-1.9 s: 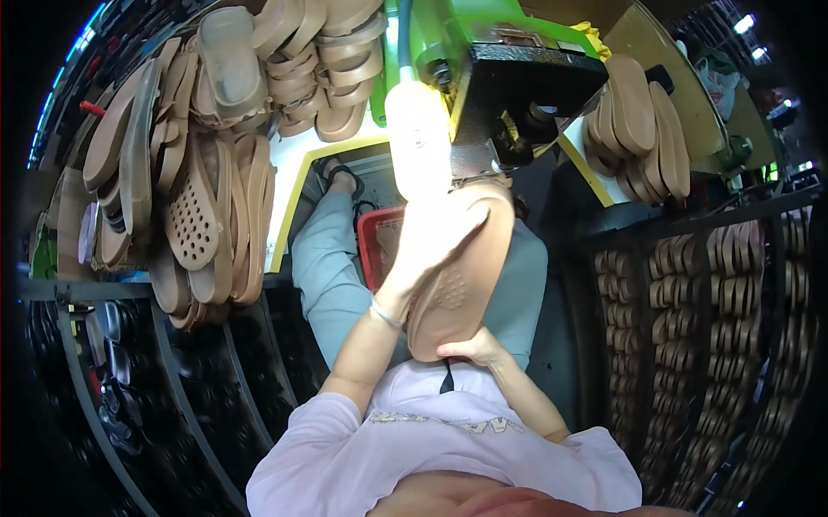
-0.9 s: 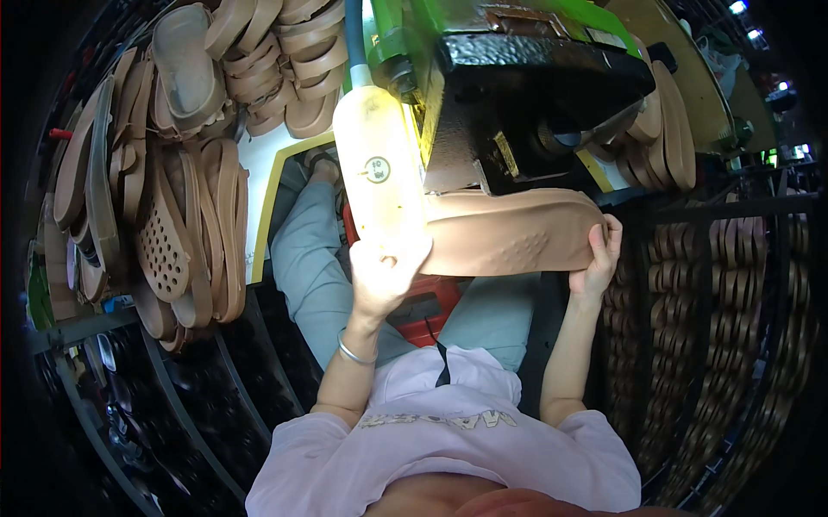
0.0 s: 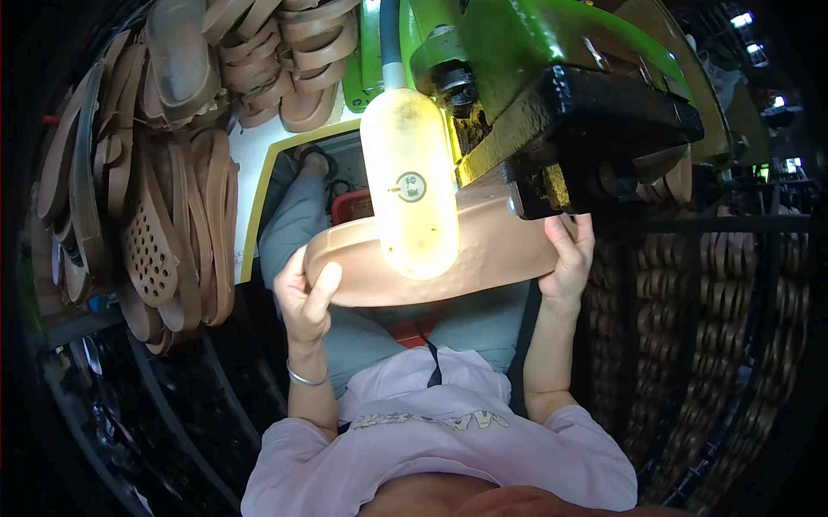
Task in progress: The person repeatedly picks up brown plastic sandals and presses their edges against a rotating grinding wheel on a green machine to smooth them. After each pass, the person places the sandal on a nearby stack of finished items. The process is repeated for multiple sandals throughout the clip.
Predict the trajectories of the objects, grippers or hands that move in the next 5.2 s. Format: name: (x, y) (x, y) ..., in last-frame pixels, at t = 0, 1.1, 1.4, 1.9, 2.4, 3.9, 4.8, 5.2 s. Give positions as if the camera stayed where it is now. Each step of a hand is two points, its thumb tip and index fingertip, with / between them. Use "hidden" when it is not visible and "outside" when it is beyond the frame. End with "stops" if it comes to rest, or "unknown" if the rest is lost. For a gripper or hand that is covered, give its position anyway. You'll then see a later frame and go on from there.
brown sandal sole: (433, 256) (454, 282) (500, 274) (489, 243) (382, 273) (373, 275) (432, 285) (419, 286)
left hand: (336, 268)/(336, 243) (428, 251)/(422, 223) (435, 259)/(429, 226) (400, 237)/(401, 214) (278, 270)/(277, 248) (302, 282)/(292, 270) (444, 252)/(432, 225) (402, 264)/(384, 239)
right hand: (551, 216)/(561, 206) (467, 349)/(470, 322) (559, 313)/(562, 294) (593, 186)/(591, 170) (488, 218)/(487, 191) (460, 234)/(465, 208) (480, 233)/(506, 213) (426, 250)/(459, 225)

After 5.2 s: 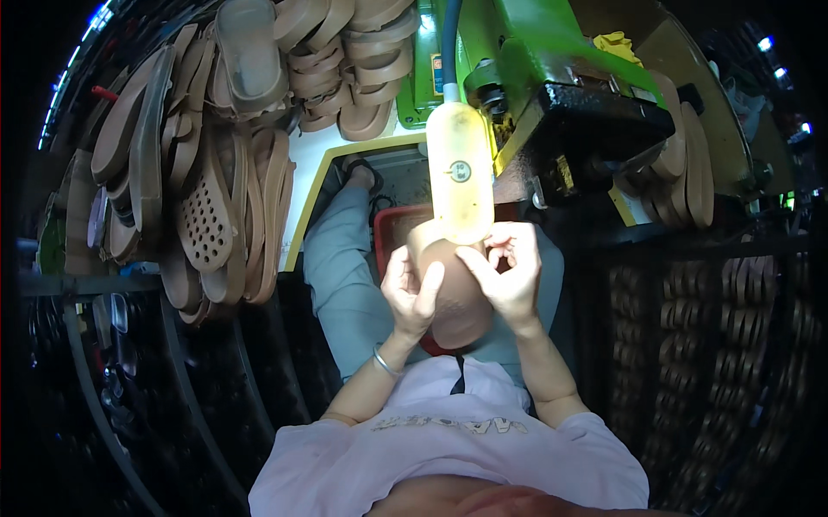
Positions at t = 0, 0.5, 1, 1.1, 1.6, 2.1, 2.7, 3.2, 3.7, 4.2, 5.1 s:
brown sandal sole: (453, 287) (490, 283) (498, 297) (497, 299) (495, 288) (548, 269) (496, 269) (567, 84) hidden hidden hidden
gray-brown sandal sole: (251, 52) (251, 52) (251, 52) (251, 52) (251, 52) (251, 52) (251, 52) (251, 52) (251, 52) (258, 307) (505, 286)
left hand: (439, 266)/(425, 242) (502, 241)/(494, 225) (475, 251)/(472, 243) (466, 250)/(464, 240) (467, 263)/(455, 230) (484, 251)/(479, 228) (419, 296)/(413, 261) (529, 210)/(520, 182) (258, 112)/(239, 129) (291, 307)/(247, 314) (508, 250)/(500, 231)
right hand: (462, 254)/(493, 234) (464, 355)/(460, 342) (507, 381)/(506, 363) (518, 377)/(517, 362) (533, 339)/(533, 332) (623, 306)/(625, 295) (589, 253)/(590, 242) (566, 109)/(578, 97) (542, 81)/(546, 78) (524, 194)/(532, 166) (480, 359)/(477, 342)

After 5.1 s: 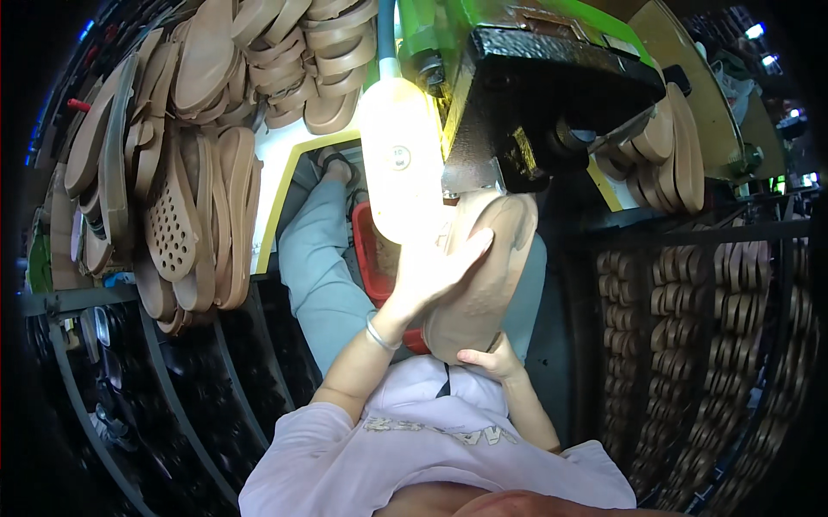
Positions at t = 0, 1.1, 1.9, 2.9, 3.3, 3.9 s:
gray-brown sandal sole: (481, 278) (512, 235) (400, 273) (493, 273) (486, 243) (520, 253)
left hand: (482, 239)/(474, 219) (462, 245)/(457, 218) (322, 306)/(318, 280) (441, 244)/(430, 212) (407, 244)/(398, 222) (475, 232)/(472, 206)
right hand: (461, 355)/(458, 336) (621, 194)/(625, 175) (481, 220)/(489, 191) (537, 330)/(541, 310) (582, 232)/(586, 214) (578, 291)/(576, 277)

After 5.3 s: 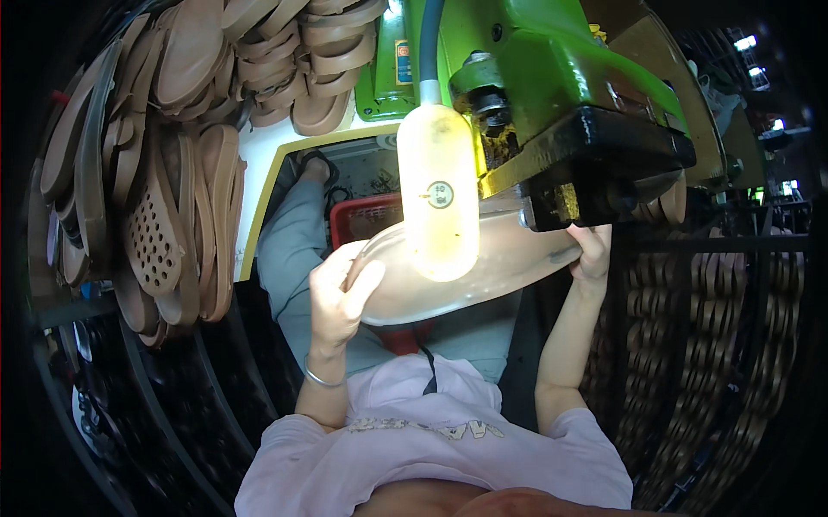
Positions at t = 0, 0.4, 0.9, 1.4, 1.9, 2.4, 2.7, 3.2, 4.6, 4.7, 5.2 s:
gray-brown sandal sole: (459, 266) (395, 278) (411, 307) (424, 267) (390, 294) (441, 276) (449, 288) (447, 283) (430, 279) (419, 285) (413, 297)
left hand: (380, 269)/(379, 244) (291, 288)/(293, 268) (387, 334)/(378, 320) (420, 242)/(397, 217) (368, 284)/(351, 278) (458, 257)/(446, 228) (453, 254)/(445, 231) (401, 264)/(378, 225) (345, 312)/(313, 287) (338, 318)/(305, 297) (325, 317)/(297, 314)
right hand: (572, 217)/(565, 200) (490, 240)/(491, 202) (441, 258)/(459, 238) (519, 237)/(513, 227) (450, 233)/(451, 220) (462, 280)/(474, 252) (429, 360)/(425, 339) (518, 315)/(523, 303) (510, 270)/(523, 249) (504, 272)/(516, 249) (498, 282)/(511, 267)

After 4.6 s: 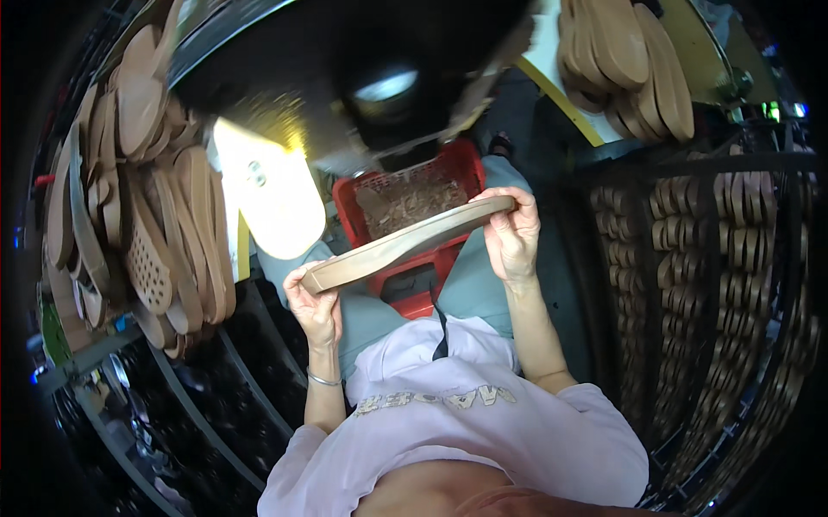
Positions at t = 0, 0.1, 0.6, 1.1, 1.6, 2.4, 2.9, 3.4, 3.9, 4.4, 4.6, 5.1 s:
gray-brown sandal sole: (409, 240) (397, 249) (391, 262) (421, 235) outside hidden hidden hidden hidden hidden hidden hidden
gray-brown sandal sole: (83, 217) (83, 217) (83, 217) (83, 217) (83, 217) (83, 217) (70, 269) (436, 258) (448, 244) (494, 233) (508, 203) (417, 214)
left hand: (338, 289)/(303, 271) (332, 296)/(295, 282) (320, 297)/(292, 299) (366, 258)/(349, 250) (538, 59)/(527, 48) (149, 188)/(127, 190) (111, 338)/(81, 325) (380, 280)/(346, 206) (434, 196)/(434, 183) (404, 211)/(408, 205) (412, 211)/(412, 186) (339, 239)/(336, 215)
right hand: (493, 216)/(504, 190) (486, 220)/(495, 192) (479, 232)/(487, 214) (491, 222)/(502, 209) (558, 164)/(575, 136) outside (324, 301)/(300, 292) (511, 277)/(510, 251) (463, 317)/(463, 288) (572, 268)/(584, 247) (610, 185)/(617, 166) (534, 129)/(541, 112)

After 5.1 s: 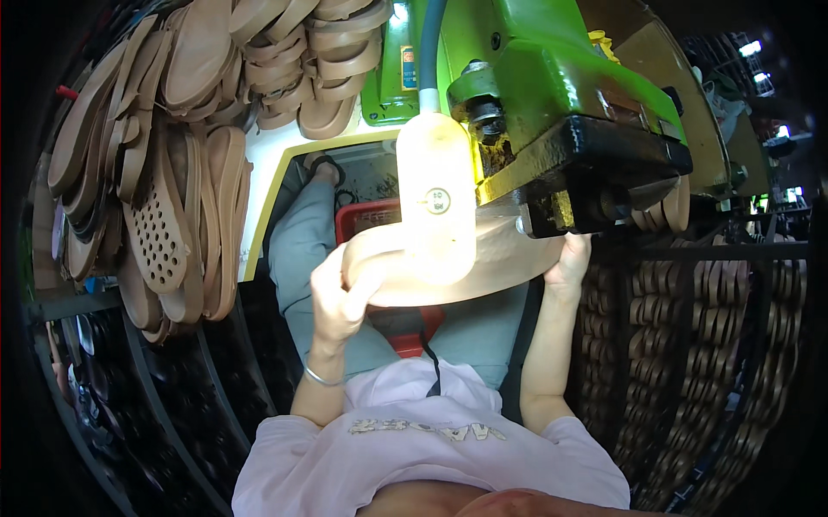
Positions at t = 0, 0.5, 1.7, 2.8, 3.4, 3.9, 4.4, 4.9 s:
gray-brown sandal sole: (453, 261) (398, 287) (504, 271) (396, 289) (433, 270) (426, 276) (432, 274) (398, 292)
left hand: (380, 269)/(378, 244) (313, 314)/(310, 291) (430, 264)/(421, 232) (327, 308)/(319, 294) (392, 241)/(383, 229) (384, 255)/(377, 237) (395, 248)/(384, 235) (341, 290)/(330, 286)
right hand: (563, 208)/(570, 193) (477, 239)/(498, 196) (581, 282)/(591, 265) (472, 246)/(486, 214) (545, 225)/(537, 223) (529, 231)/(531, 217) (540, 220)/(533, 213) (467, 243)/(470, 224)

